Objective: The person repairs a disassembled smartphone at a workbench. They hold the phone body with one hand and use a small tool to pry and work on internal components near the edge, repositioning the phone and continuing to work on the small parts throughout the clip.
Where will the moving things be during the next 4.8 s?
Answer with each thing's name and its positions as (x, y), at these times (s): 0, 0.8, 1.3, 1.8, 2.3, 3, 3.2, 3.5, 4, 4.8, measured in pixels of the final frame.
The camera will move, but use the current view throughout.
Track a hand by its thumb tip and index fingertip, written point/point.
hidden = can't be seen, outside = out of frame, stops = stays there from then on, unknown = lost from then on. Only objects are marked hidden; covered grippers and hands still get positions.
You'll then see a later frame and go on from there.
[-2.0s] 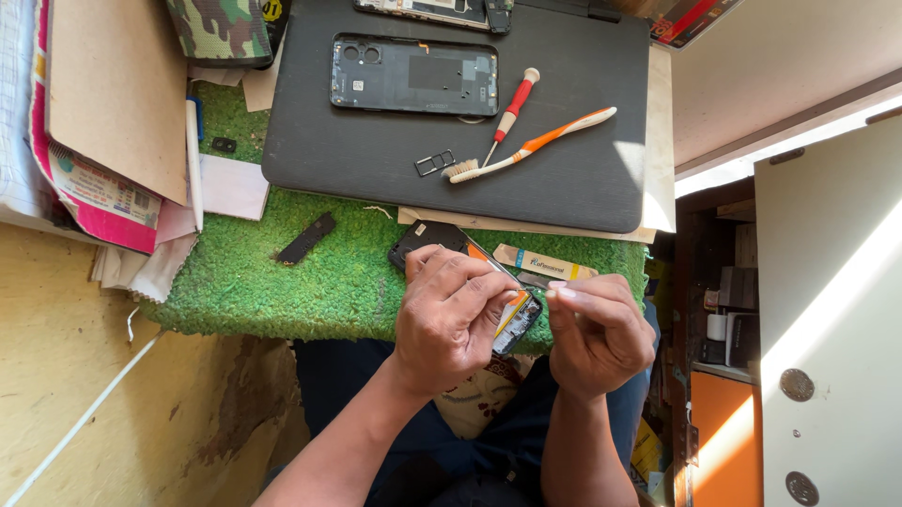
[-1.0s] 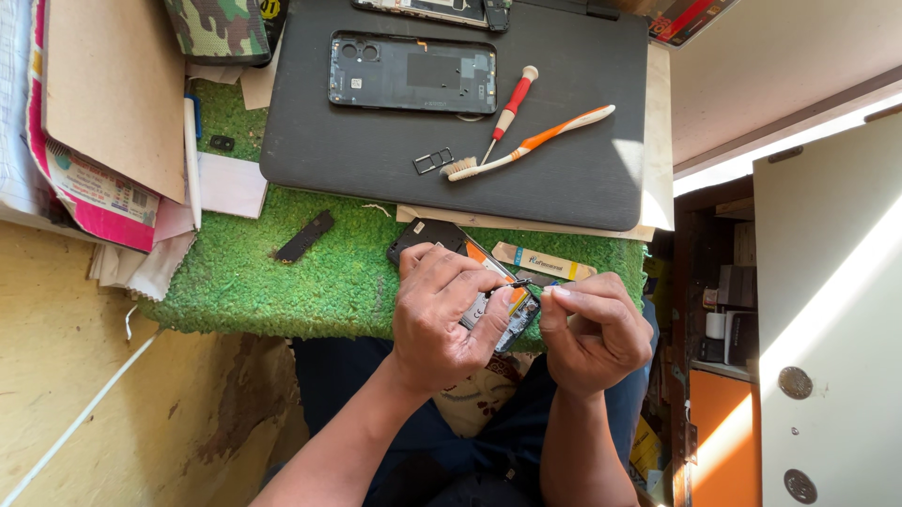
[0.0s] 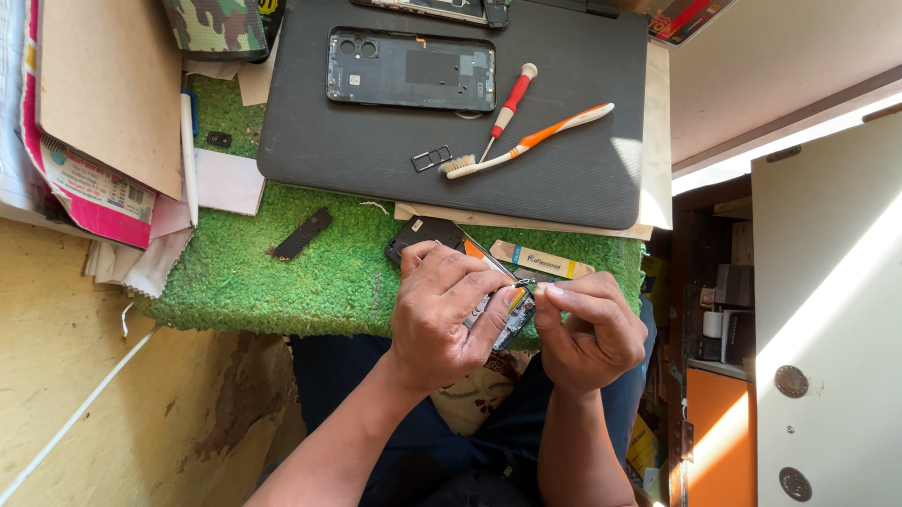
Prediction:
tiny pale rubber gasket: (540, 287) (576, 267) (575, 261) stops
left hand: (513, 289)/(507, 284) (513, 286)/(506, 276) (496, 284)/(512, 264) (502, 281)/(502, 270) (511, 288)/(501, 278) (514, 290)/(501, 286) (515, 294)/(499, 288) (514, 293)/(500, 286) (500, 291)/(518, 279) (510, 283)/(504, 267)
right hand: (537, 286)/(556, 290) (580, 266)/(595, 267) (542, 273)/(552, 252) (536, 280)/(552, 274) (536, 281)/(553, 275) (532, 289)/(553, 282) (533, 290)/(552, 284) (534, 290)/(553, 284) (534, 283)/(549, 277) (535, 278)/(551, 274)

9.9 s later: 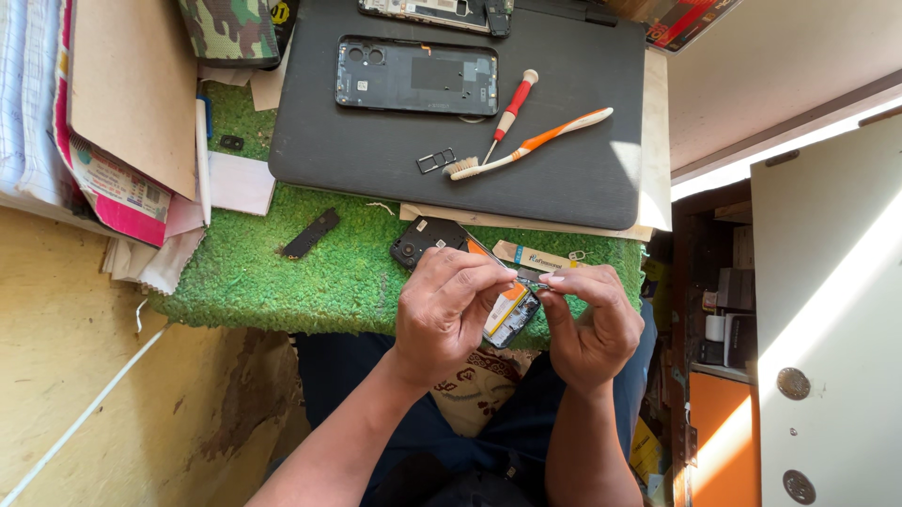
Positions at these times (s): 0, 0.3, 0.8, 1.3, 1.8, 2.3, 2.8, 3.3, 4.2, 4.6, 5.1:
small phone circuit board: (528, 280) (529, 283) (530, 277) (526, 284) (530, 275) (496, 259) (510, 278) (504, 268) stops
black plastic phone speaker module: (310, 232) (310, 232) (310, 232) (310, 232) (310, 232) (310, 232) (310, 232) (324, 219) (516, 295) (527, 287) (528, 295)
left hand: (507, 280)/(508, 269) (505, 281)/(509, 272) (507, 280)/(510, 264) (504, 288)/(507, 285) (499, 278)/(507, 264) (482, 261)/(483, 253) (496, 282)/(496, 270) (331, 218)/(316, 206) (514, 301)/(507, 278) stops
right hand: (539, 286)/(558, 280) (545, 287)/(556, 279) (543, 285)/(556, 279) (540, 281)/(550, 279) (552, 279)/(567, 269) (583, 271)/(597, 263) (575, 271)/(588, 263) (572, 268)/(583, 262) (535, 289)/(547, 281) (541, 292)/(561, 278) (547, 293)/(569, 279)

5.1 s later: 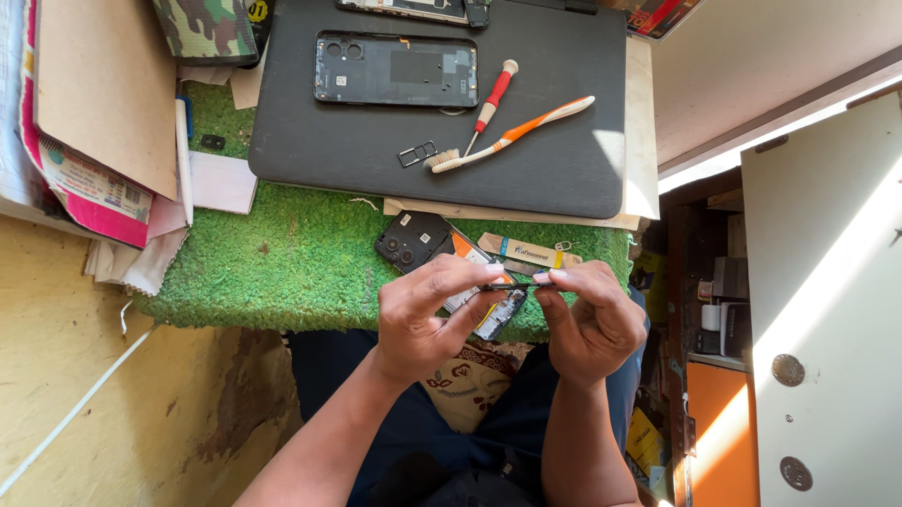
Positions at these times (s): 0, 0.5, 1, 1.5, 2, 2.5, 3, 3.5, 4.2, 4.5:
right hand: (536, 285)/(557, 270) (530, 300)/(555, 273) (598, 258)/(602, 250) (569, 249)/(566, 237) (607, 280)/(603, 275) (533, 289)/(552, 289) (520, 288)/(541, 291) (508, 297)/(523, 296) stops

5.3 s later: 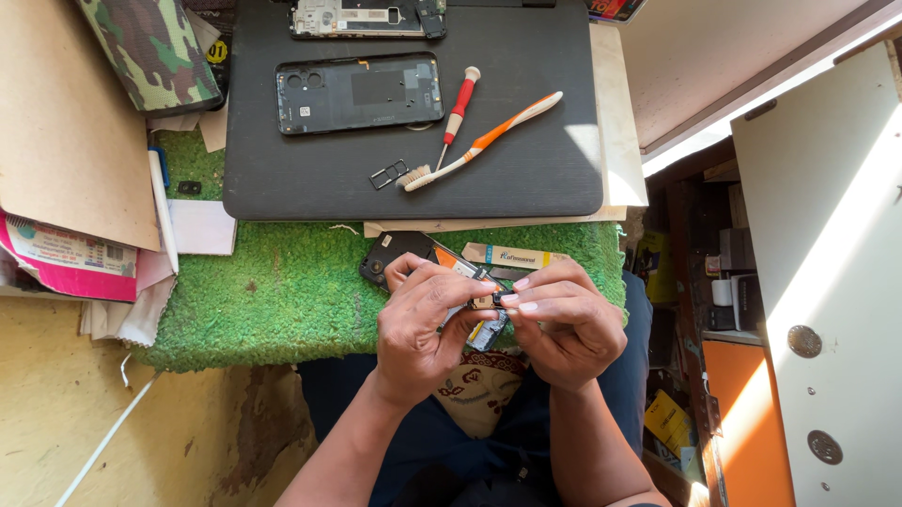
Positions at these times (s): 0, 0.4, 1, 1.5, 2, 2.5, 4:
right hand: (507, 310)/(525, 304) (507, 310)/(525, 304) (504, 312)/(525, 305) (521, 306)/(543, 302) (520, 298)/(540, 300) (520, 304)/(541, 302) (516, 293)/(535, 284)

